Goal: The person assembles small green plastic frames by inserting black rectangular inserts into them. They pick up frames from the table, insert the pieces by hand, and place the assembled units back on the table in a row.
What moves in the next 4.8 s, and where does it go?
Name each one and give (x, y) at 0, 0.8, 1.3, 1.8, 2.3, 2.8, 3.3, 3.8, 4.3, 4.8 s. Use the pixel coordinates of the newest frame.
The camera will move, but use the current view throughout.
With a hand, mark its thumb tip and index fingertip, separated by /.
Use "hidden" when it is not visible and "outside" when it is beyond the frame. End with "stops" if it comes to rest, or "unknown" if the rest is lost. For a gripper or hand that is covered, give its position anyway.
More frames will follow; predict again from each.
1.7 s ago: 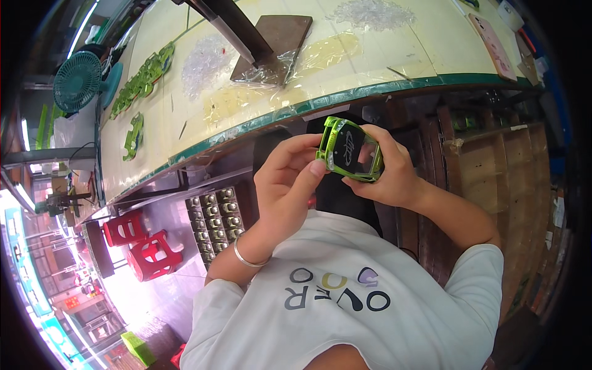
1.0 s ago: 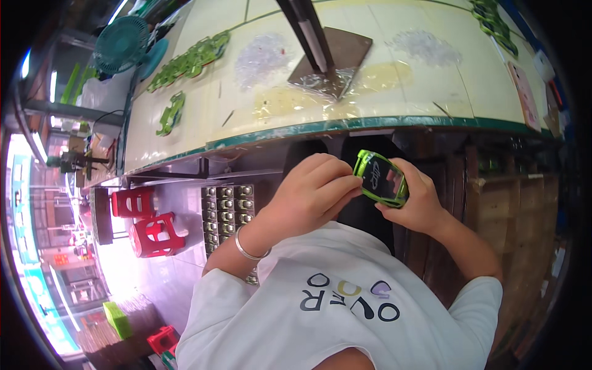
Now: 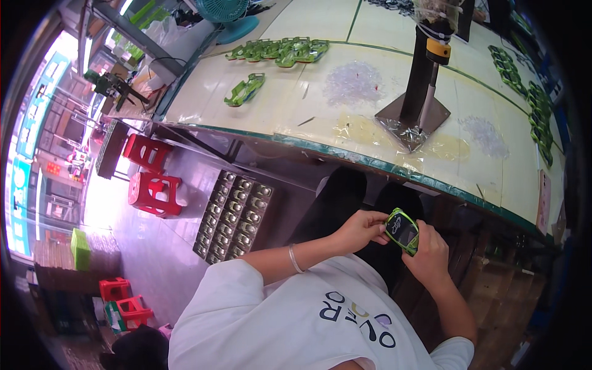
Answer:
green toy car shell with black hood: (403, 230) (392, 239) (395, 237) (394, 236) (393, 237) (390, 233) (393, 232) (396, 230) (420, 223) (424, 229)
small clear plastic insert: hidden hidden hidden hidden hidden hidden hidden hidden (395, 209) (412, 226)
left hand: (385, 226)/(395, 220) (205, 74)/(232, 68) (344, 104)/(344, 99) (336, 98)/(335, 94) (329, 106)/(326, 105) (324, 112)/(323, 112) (322, 113)/(320, 115) (318, 112)/(317, 111) (386, 215)/(398, 199) (404, 234)/(418, 219)
right hand: (409, 250)/(420, 221) (394, 260)/(405, 231) (397, 259)/(409, 229) (396, 259)/(407, 230) (394, 259)/(406, 229) (391, 255)/(403, 228) (393, 255)/(404, 227) (396, 252)/(410, 224) (410, 249)/(431, 216) (409, 254)/(432, 219)

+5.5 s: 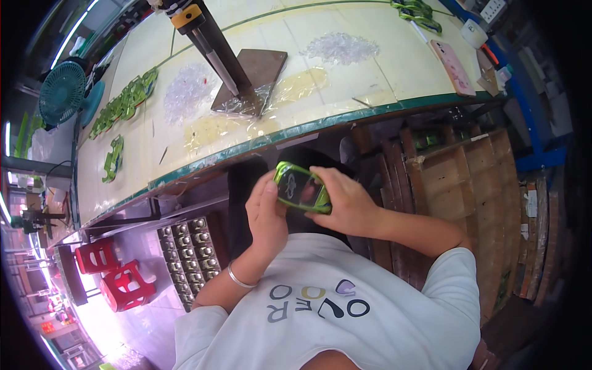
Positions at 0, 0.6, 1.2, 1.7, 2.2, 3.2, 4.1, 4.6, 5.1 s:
green toy car shell with black hood: (302, 188) (282, 209) (290, 206) (302, 203) (311, 200) (306, 202) (304, 198) (283, 138) (277, 130)
small clear plastic insert: hidden (379, 46) (357, 117) (326, 190) (320, 177) hidden hidden hidden hidden
left hand: (273, 183)/(282, 170) (247, 186)/(267, 184) (260, 181)/(282, 183) (288, 186)/(304, 187) (300, 187)/(310, 183) (288, 178)/(308, 180) (287, 188)/(288, 172) (271, 161)/(262, 111) (250, 146)/(256, 96)
right hand: (314, 214)/(315, 171) (384, 47)/(382, 45) (361, 109)/(350, 103) (337, 165)/(324, 160) (331, 184)/(321, 175) (314, 217)/(310, 167) (310, 222)/(296, 189) (291, 110)/(259, 118) (297, 92)/(251, 104)

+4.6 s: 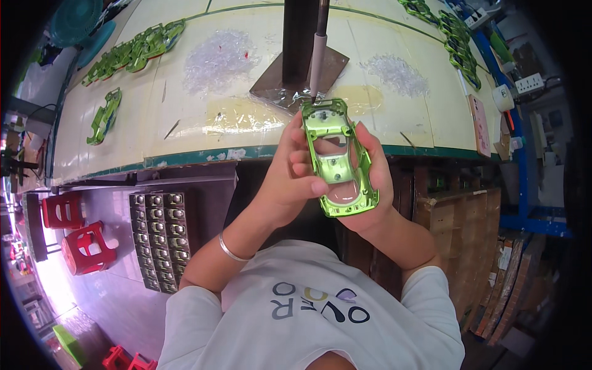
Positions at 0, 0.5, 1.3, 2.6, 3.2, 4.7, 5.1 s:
green toy car shell with black hood: (338, 157) (343, 150) (359, 143) (367, 126) (364, 126) (423, 26) (423, 26)
green toy car shell with black hood: (105, 117) (105, 117) (105, 117) (105, 117) (105, 117) (191, 150) (355, 216)
left hand: (332, 187)/(310, 113) (332, 172)/(316, 98) (341, 143)/(318, 105) (342, 246)/(294, 105) (341, 231)/(295, 106) (187, 174)/(193, 168) (258, 107)/(261, 103)
right hand: (354, 129)/(315, 125) (372, 116)/(316, 108) (402, 120)/(337, 110) (375, 98)/(328, 114) (374, 96)/(332, 114) (356, 204)/(349, 166) (353, 209)/(338, 178)

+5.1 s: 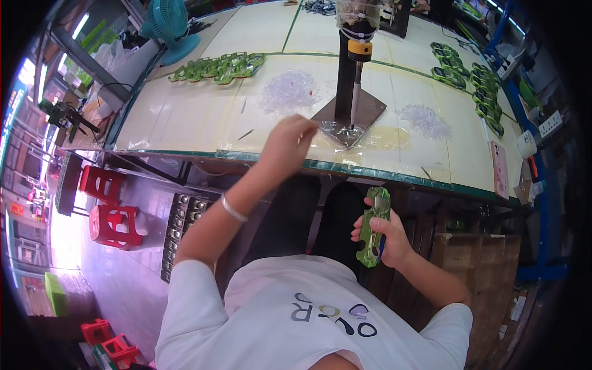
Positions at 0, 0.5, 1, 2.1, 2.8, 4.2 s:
green toy car shell with black hood: (374, 227) (376, 231) (378, 230) (392, 211) (380, 200) (345, 256)
left hand: (313, 132)/(315, 129) (308, 102)/(305, 100) (317, 153)/(318, 149) (362, 226)/(380, 209) (362, 222)/(367, 197) (334, 225)/(342, 229)
right hand: (373, 221)/(366, 200) (381, 220)/(372, 201) (385, 216)/(371, 200) (366, 233)/(383, 191) (363, 222)/(384, 185) (451, 127)/(452, 127)

